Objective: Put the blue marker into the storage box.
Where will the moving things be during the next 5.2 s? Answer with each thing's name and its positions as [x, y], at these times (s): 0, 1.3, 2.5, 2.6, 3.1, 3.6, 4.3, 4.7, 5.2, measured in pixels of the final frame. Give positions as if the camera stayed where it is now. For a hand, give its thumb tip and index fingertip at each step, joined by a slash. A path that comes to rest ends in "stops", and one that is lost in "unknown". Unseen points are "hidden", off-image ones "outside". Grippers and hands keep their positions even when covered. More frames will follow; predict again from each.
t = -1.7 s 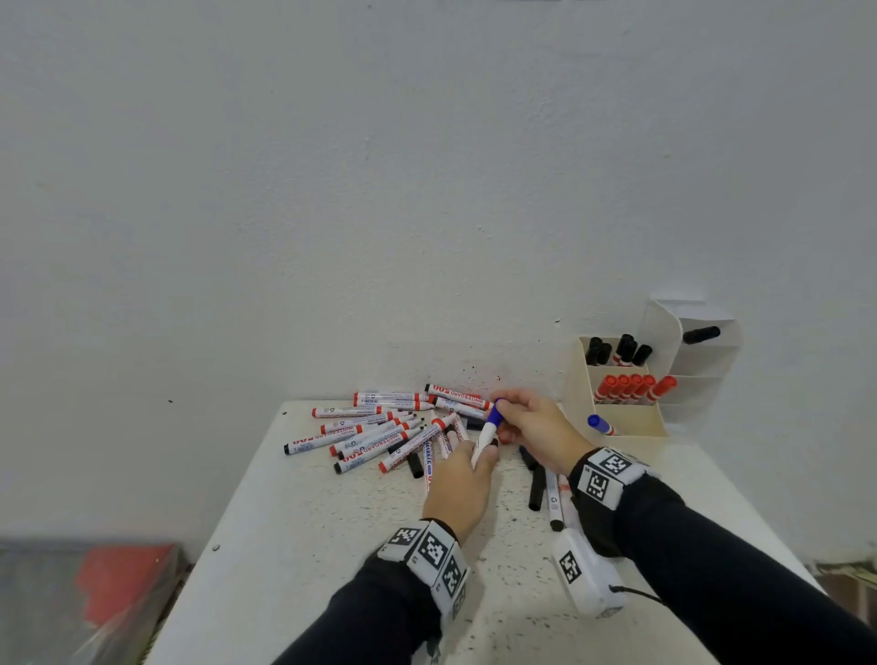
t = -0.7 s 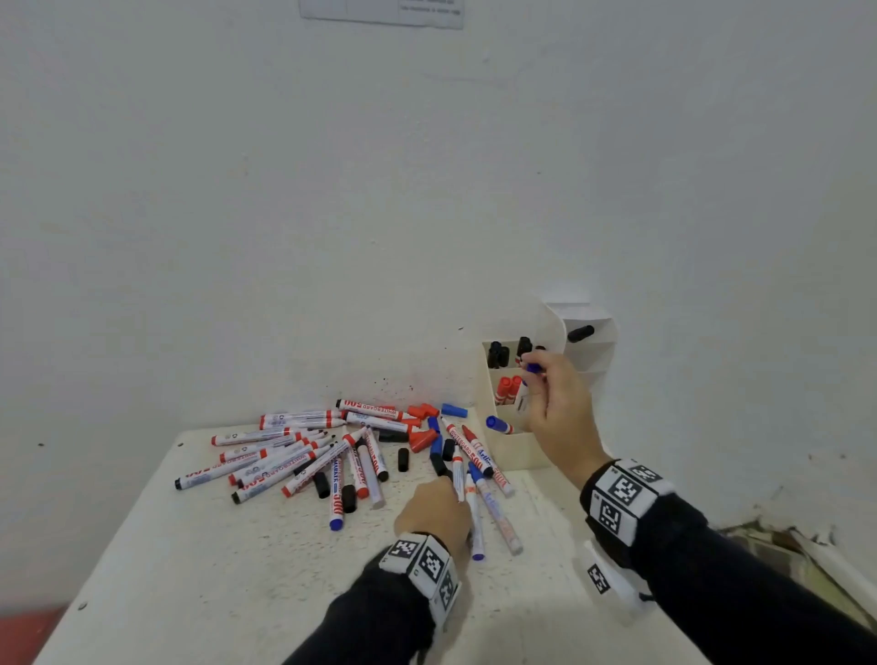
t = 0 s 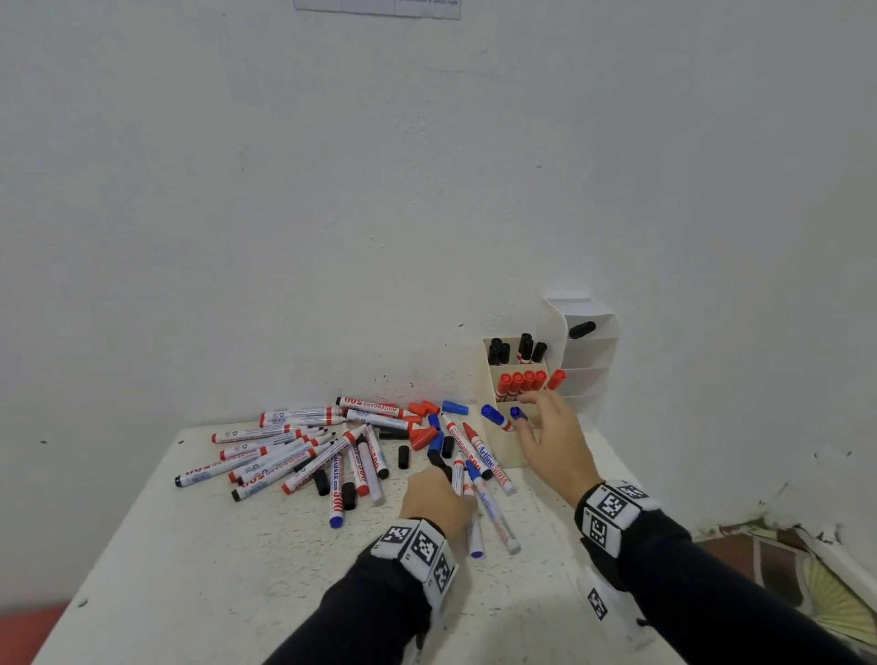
black whiteboard marker: [458, 473] [372, 484] [397, 481] [401, 481] [411, 491] [458, 406] [520, 345] stops
black marker cap: hidden [425, 457] [425, 460] [425, 461] [429, 471] [488, 364] [525, 330] hidden hidden
white marker with blue end: [474, 521] [474, 521] [474, 521] [474, 521] [474, 521] [474, 521] [462, 495] [460, 496] [393, 467]
left hand: [469, 492]/[454, 495] [343, 487]/[352, 501] [385, 483]/[379, 471] [385, 482]/[386, 474] [404, 476]/[398, 527] [434, 466]/[434, 467] [467, 503]/[454, 491] [467, 503]/[453, 498] [388, 464]/[388, 477]
right hand: [520, 416]/[517, 398] [431, 451]/[410, 444] [421, 430]/[420, 474] [423, 435]/[426, 474] [424, 445]/[430, 473] [477, 367]/[469, 362] [522, 327]/[520, 311] [509, 347]/[514, 348] [447, 355]/[443, 359]

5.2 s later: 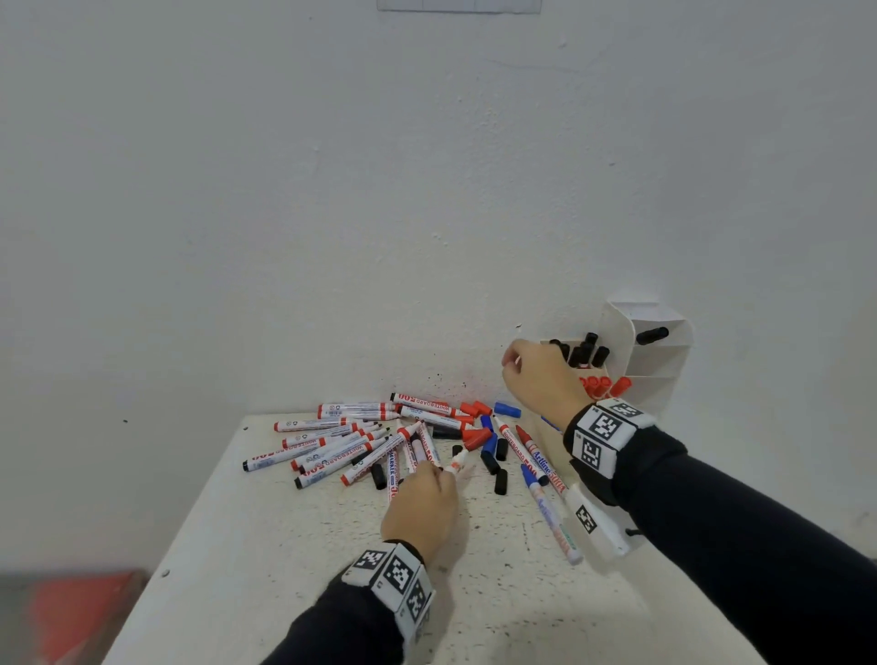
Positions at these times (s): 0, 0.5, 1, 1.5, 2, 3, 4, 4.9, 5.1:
white marker with blue end: [454, 466] [426, 466] [437, 464] [433, 466] [431, 467] [433, 473] [438, 457] [468, 467] [493, 453]
blue marker cap: [507, 410] [507, 410] [507, 410] [499, 404] [487, 397] [458, 429] [453, 428] [489, 430] [523, 402]
left hand: [447, 463]/[446, 476] [424, 472]/[425, 470] [440, 472]/[443, 463] [440, 473]/[439, 462] [436, 472]/[437, 462] [446, 477]/[433, 474] [433, 459]/[447, 474] [458, 470]/[468, 494] [479, 484]/[490, 496]
right hand: [510, 357]/[504, 360] [491, 451]/[493, 446] [485, 420]/[501, 405] [480, 402]/[502, 414] [488, 401]/[495, 393] [456, 419]/[454, 414] [454, 418]/[451, 417] [482, 432]/[484, 419] [516, 399]/[514, 389]

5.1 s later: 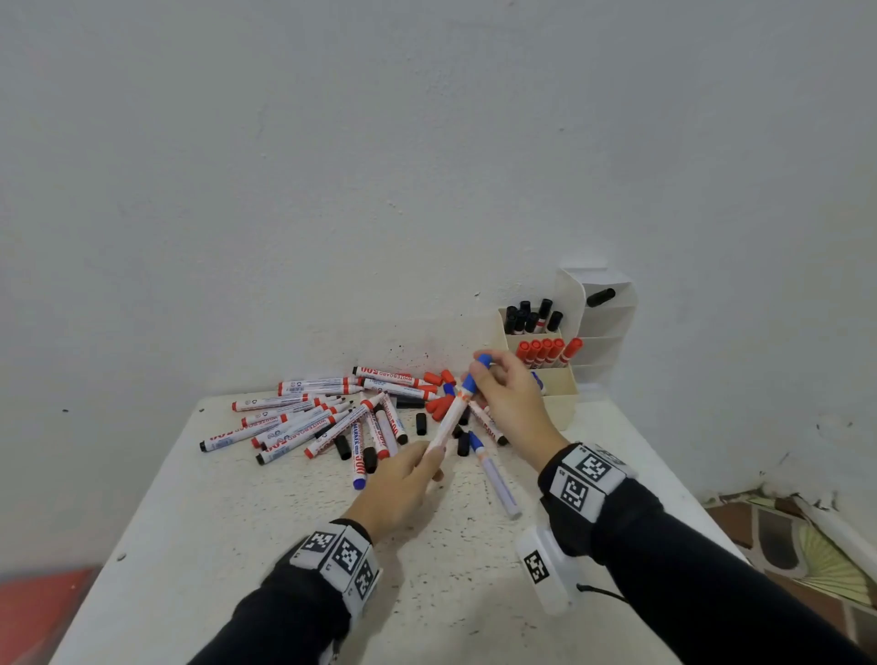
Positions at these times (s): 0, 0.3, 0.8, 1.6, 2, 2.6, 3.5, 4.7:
white marker with blue end: [454, 414] [527, 364] [639, 323] [592, 330] stops
blue marker cap: [481, 365] [559, 314] [669, 304] [595, 329] stops
white marker with blue neck: [493, 476] [499, 478] [485, 445] [449, 439] [404, 434] stops
blue marker cap: hidden hidden hidden hidden [448, 390] [445, 388] [454, 378] [427, 402]
left hand: [441, 444]/[452, 455] [498, 476]/[509, 454] [490, 479]/[494, 476] [441, 455]/[440, 452] [401, 440]/[395, 435] [393, 434]/[389, 421] [392, 435]/[390, 427] [404, 430]/[401, 430]
right hand: [474, 361]/[472, 352] [553, 311]/[552, 302] [661, 304]/[666, 291] [601, 340]/[611, 331] [507, 432]/[508, 431] [450, 405]/[456, 389] [449, 375]/[453, 367] [426, 399]/[422, 393]

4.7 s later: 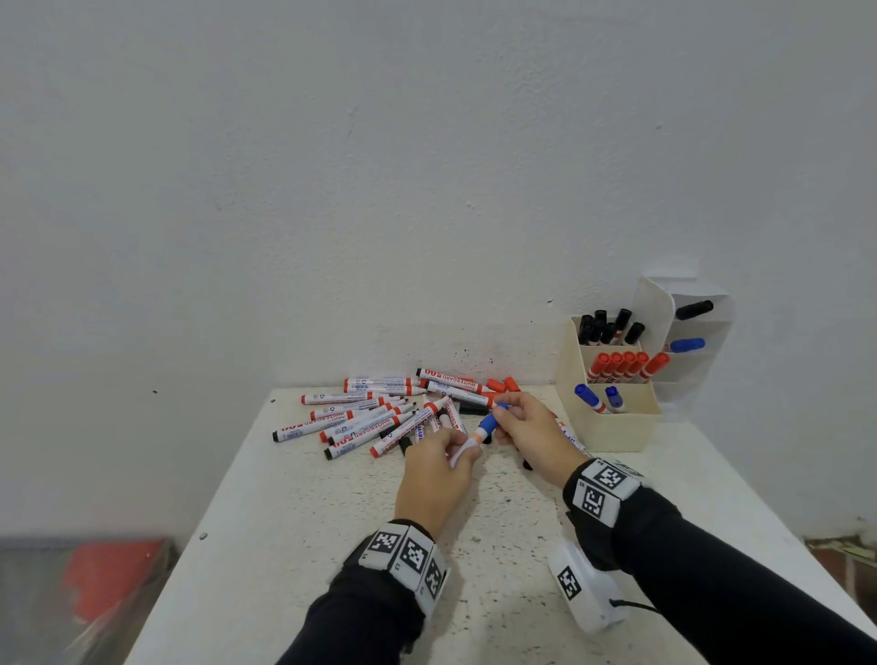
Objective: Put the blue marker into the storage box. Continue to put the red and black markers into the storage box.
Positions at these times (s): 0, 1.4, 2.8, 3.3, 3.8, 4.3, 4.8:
white marker with blue neck: [473, 440] [772, 338] [694, 344] stops
blue marker cap: [499, 410] [841, 330] hidden hidden hidden hidden hidden
red Artline marker: [583, 434] [583, 434] [581, 442] [492, 426] [433, 430] [440, 434] [446, 436]
red marker cap: hidden [509, 423] [509, 423] [509, 423] [496, 424] [483, 402] [472, 423]
left hand: [475, 437]/[470, 437] [612, 488]/[608, 454] [571, 468]/[557, 447] [488, 434]/[470, 445] [413, 449]/[411, 432] [418, 449]/[415, 432] [440, 438]/[439, 436]
right hand: [496, 407]/[491, 400] [813, 326]/[829, 311] [642, 464]/[632, 468] [535, 435]/[531, 436] [497, 418]/[492, 406] [494, 390]/[486, 381] [480, 401]/[477, 412]

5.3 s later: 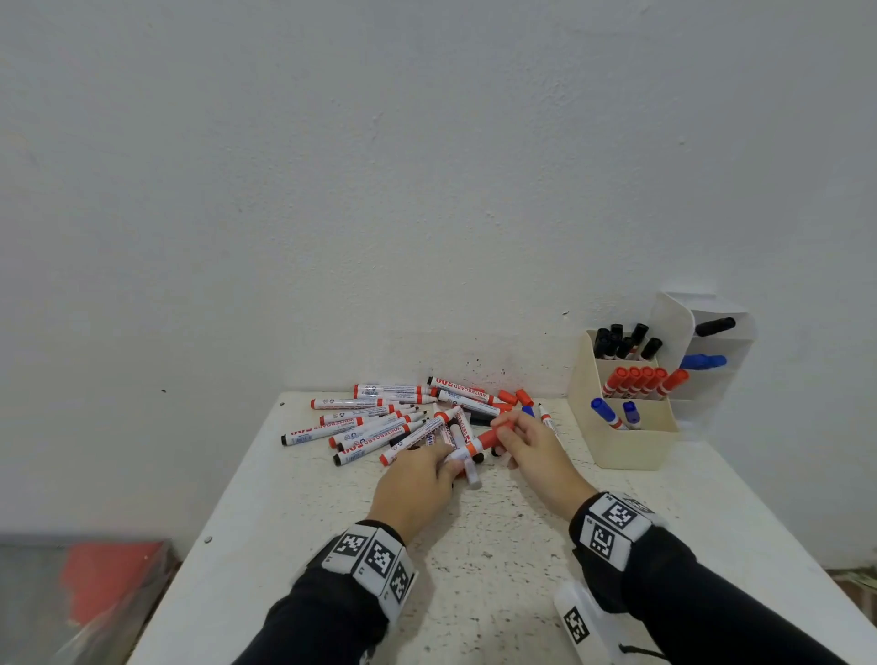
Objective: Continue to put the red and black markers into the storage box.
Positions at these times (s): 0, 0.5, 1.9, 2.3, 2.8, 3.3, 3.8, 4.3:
red Artline marker: [470, 447] [465, 438] [688, 395] stops
red whiteboard marker: [415, 437] [415, 437] [439, 421] [432, 417] [432, 418] [444, 430] [442, 434] [454, 430]
red marker cap: hidden hidden [516, 427] [516, 427] [516, 427] [506, 428] [504, 407] [473, 419]
left hand: [461, 450]/[459, 461] [457, 440]/[462, 438] [427, 427]/[420, 423] [424, 423]/[414, 416] [428, 427]/[419, 413] [431, 435]/[427, 429] [428, 438]/[424, 434] [443, 434]/[441, 434]
right hand: [499, 425]/[488, 425] [493, 415]/[486, 407] [694, 399]/[691, 389] [692, 416]/[694, 403] [532, 425]/[522, 430] [504, 429]/[507, 405] [502, 407]/[498, 403] [473, 401]/[468, 410]

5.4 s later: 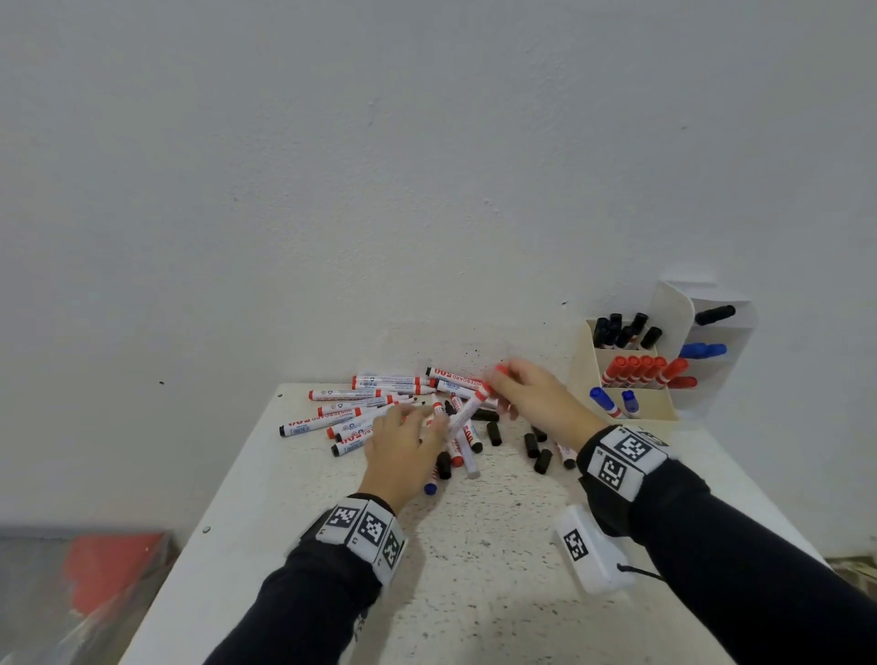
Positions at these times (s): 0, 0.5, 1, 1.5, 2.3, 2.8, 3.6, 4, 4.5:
red whiteboard marker: [470, 406] [636, 332] [615, 362] stops
red marker cap: [496, 376] [650, 311] [624, 342] hidden hidden hidden hidden hidden hidden
blue whiteboard marker: [430, 483] [434, 450] [426, 438] [414, 408] [427, 401] [429, 407] [445, 405] [448, 427] [449, 427]
dark blue marker cap: [528, 405] [528, 405] [528, 405] [528, 405] [493, 384] [469, 370] [471, 382] [479, 409] [471, 414]
left hand: [441, 411]/[439, 409] [440, 461]/[429, 452] [437, 438]/[427, 455] [403, 415]/[405, 417] [410, 409]/[412, 411] [418, 412]/[414, 411] [424, 410]/[426, 415] [457, 434]/[441, 436] [455, 427]/[438, 455]
right hand: [482, 369]/[479, 381] [644, 309]/[640, 295] [624, 347]/[628, 341] [559, 323]/[550, 321] [518, 410]/[518, 396] [477, 364]/[471, 353] [484, 374]/[471, 363] [479, 377]/[486, 417] [475, 389]/[458, 416]

